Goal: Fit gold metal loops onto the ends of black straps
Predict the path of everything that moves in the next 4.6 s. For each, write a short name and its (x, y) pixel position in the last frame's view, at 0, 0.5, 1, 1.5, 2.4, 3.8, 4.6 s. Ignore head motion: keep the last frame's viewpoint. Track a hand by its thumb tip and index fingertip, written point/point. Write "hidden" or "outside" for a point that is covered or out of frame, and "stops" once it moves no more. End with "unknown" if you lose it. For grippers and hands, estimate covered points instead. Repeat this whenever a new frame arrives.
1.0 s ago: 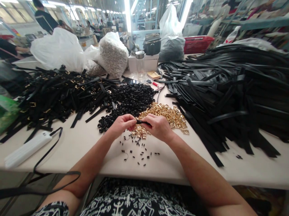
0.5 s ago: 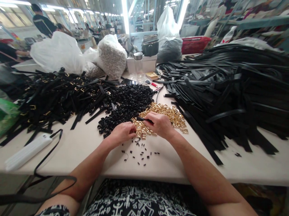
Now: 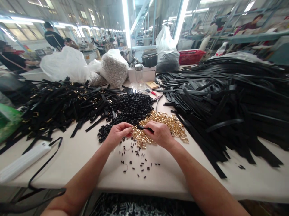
short black strap: (146, 129) (145, 132) (146, 130) (144, 131) (143, 135) (143, 131) (147, 131)
gold metal buckle loop: (133, 128) (132, 126) (136, 128) (138, 130) (137, 136) (136, 130) (139, 134)
left hand: (133, 128)/(133, 128) (130, 125)/(130, 124) (135, 130)/(134, 127) (137, 131)/(137, 128) (137, 134)/(139, 130) (137, 132)/(135, 129) (140, 136)/(139, 135)
right hand: (145, 129)/(146, 130) (141, 135)/(142, 137) (141, 131)/(141, 133) (140, 132)/(140, 132) (143, 138)/(139, 139) (147, 130)/(145, 129) (153, 120)/(149, 120)

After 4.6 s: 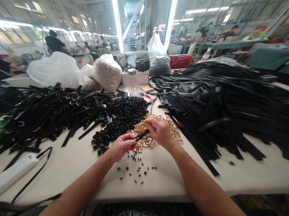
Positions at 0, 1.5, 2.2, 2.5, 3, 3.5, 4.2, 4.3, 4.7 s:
short black strap: (142, 135) (137, 120) (142, 127) (139, 138) (140, 138) stops
left hand: (135, 141)/(134, 139) (132, 135)/(130, 134) (133, 140)/(132, 139) (132, 141)/(132, 141) (132, 139)/(131, 135) (133, 140)/(130, 139) (134, 141)/(131, 140) (133, 141)/(132, 140) (135, 143)/(132, 140)
right hand: (147, 124)/(144, 124) (135, 135)/(134, 136) (149, 122)/(149, 126) (135, 143)/(133, 138) (140, 140)/(137, 143) (138, 143)/(135, 144) (137, 142)/(136, 145) stops

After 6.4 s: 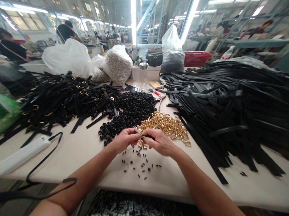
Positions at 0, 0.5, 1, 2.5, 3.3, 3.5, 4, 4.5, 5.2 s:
short black strap: (147, 137) (146, 137) (150, 144) (153, 148) (152, 146) (151, 144) (145, 134) (145, 134) (147, 133)
gold metal buckle loop: (141, 136) (142, 135) (141, 138) (142, 138) (141, 136) (142, 135) (138, 130) (141, 132) (143, 132)
left hand: (141, 136)/(139, 137) (141, 136)/(140, 135) (140, 139)/(138, 138) (141, 138)/(142, 136) (142, 138)/(141, 136) (141, 137)/(142, 135) (139, 131)/(138, 132) (142, 134)/(138, 133) (140, 132)/(143, 128)
right hand: (145, 139)/(142, 142) (143, 136)/(144, 140) (143, 139)/(143, 142) (144, 140)/(142, 144) (140, 136)/(144, 140) (141, 136)/(145, 140) (148, 137)/(150, 142) (144, 137)/(145, 141) (145, 134)/(149, 139)

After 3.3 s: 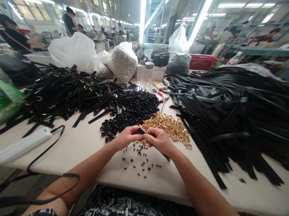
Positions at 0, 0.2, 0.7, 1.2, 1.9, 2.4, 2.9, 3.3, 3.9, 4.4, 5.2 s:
short black strap: (154, 146) (154, 144) (148, 133) (148, 134) (150, 133) (149, 136) (144, 124) (146, 118) (134, 119) (142, 117) (141, 117)
gold metal buckle loop: (144, 136) (145, 135) (141, 129) (144, 131) (146, 131) (143, 136) (141, 127) (145, 130) (144, 131) hidden hidden
left hand: (144, 137)/(144, 135) (144, 136)/(144, 135) (142, 131)/(141, 131) (144, 133)/(140, 133) (143, 132)/(146, 128) (145, 137)/(143, 136) (143, 130)/(140, 130) (147, 134)/(145, 135) (142, 131)/(142, 128) (130, 118)/(130, 123) (130, 131)/(130, 131)
right hand: (143, 135)/(147, 140) (144, 135)/(147, 140) (151, 136)/(152, 142) (146, 136)/(147, 141) (148, 133)/(151, 139) (147, 136)/(148, 140) (145, 133)/(147, 133) (146, 130)/(142, 130) (143, 134)/(141, 137) (149, 129)/(149, 135) (147, 129)/(147, 133)

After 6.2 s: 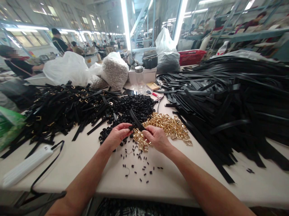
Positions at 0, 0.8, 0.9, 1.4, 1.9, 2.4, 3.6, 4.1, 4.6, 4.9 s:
small black keeper loop: (131, 128) (132, 129) (133, 129) (135, 128) (133, 129) (131, 130) (133, 131) (134, 132) (136, 133) (137, 133)
left hand: (131, 130)/(131, 126) (132, 129)/(133, 129) (132, 128)/(134, 130) (135, 132)/(134, 126) (125, 123)/(128, 120) (131, 132)/(133, 125) (133, 132)/(131, 126) (135, 134)/(133, 128) (136, 133)/(134, 132) (136, 134)/(134, 132)

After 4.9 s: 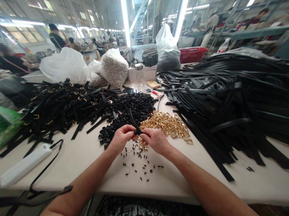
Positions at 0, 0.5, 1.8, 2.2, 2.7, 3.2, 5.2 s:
short black strap: (135, 123) (137, 127) (131, 126) (130, 130) (133, 128) (135, 130) hidden
left hand: (136, 133)/(135, 130) (139, 136)/(139, 132) (136, 129)/(137, 128) (138, 132)/(137, 131) (140, 132)/(140, 131) (136, 129)/(138, 129) (65, 91)/(65, 92)

